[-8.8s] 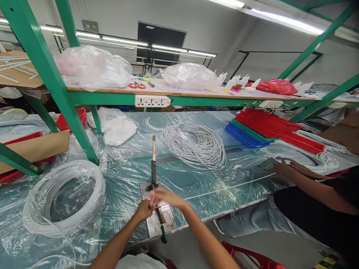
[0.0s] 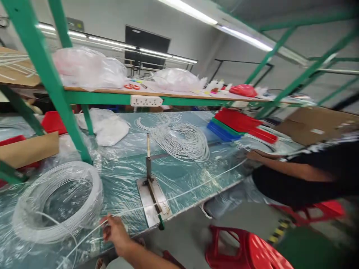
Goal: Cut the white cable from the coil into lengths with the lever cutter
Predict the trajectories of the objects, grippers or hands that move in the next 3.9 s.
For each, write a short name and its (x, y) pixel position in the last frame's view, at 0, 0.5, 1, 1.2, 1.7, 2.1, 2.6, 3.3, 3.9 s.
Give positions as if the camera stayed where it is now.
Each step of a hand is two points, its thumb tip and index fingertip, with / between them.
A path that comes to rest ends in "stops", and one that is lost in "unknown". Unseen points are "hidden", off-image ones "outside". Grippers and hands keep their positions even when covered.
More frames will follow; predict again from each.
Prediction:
cutter lever with wooden handle: (149, 157) (149, 157) (149, 157) (149, 157) (150, 157) (163, 171) (170, 205) (169, 205) (150, 157)
white cable strand from coil: (109, 218) (137, 201) (151, 201) (149, 198) (150, 201) (150, 200) (149, 200) (147, 198) (141, 195)

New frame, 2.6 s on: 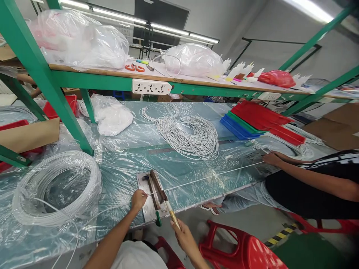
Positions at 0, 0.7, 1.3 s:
cutter lever with wooden handle: (168, 204) (167, 204) (151, 152)
white cable strand from coil: (147, 195) (144, 194) (135, 195)
left hand: (147, 194)/(147, 197) (146, 192)/(145, 198) (135, 193)/(138, 201)
right hand: (170, 220)/(169, 225) (173, 225)/(171, 215) (152, 132)/(150, 135)

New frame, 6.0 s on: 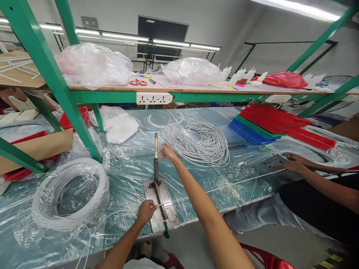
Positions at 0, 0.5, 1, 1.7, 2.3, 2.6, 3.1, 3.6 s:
cutter lever with wooden handle: (156, 157) (162, 163) (174, 210) (171, 218) (173, 188) (159, 159) (150, 158) (150, 158)
white cable strand from coil: (156, 205) (156, 207) (156, 206) (155, 209) (146, 204) (139, 209) (125, 212) (128, 214)
left hand: (156, 206)/(155, 209) (156, 205)/(154, 209) (156, 205)/(155, 209) (156, 205)/(155, 210) (146, 202)/(149, 208) (139, 208)/(144, 213) (122, 211)/(126, 225) (125, 217)/(128, 230)
right hand: (163, 143)/(158, 147) (173, 144)/(162, 151) (178, 234)/(180, 237) (176, 236)/(179, 246) (186, 189)/(178, 190) (167, 141)/(159, 146) (142, 168)/(135, 172) (127, 201)/(130, 209)

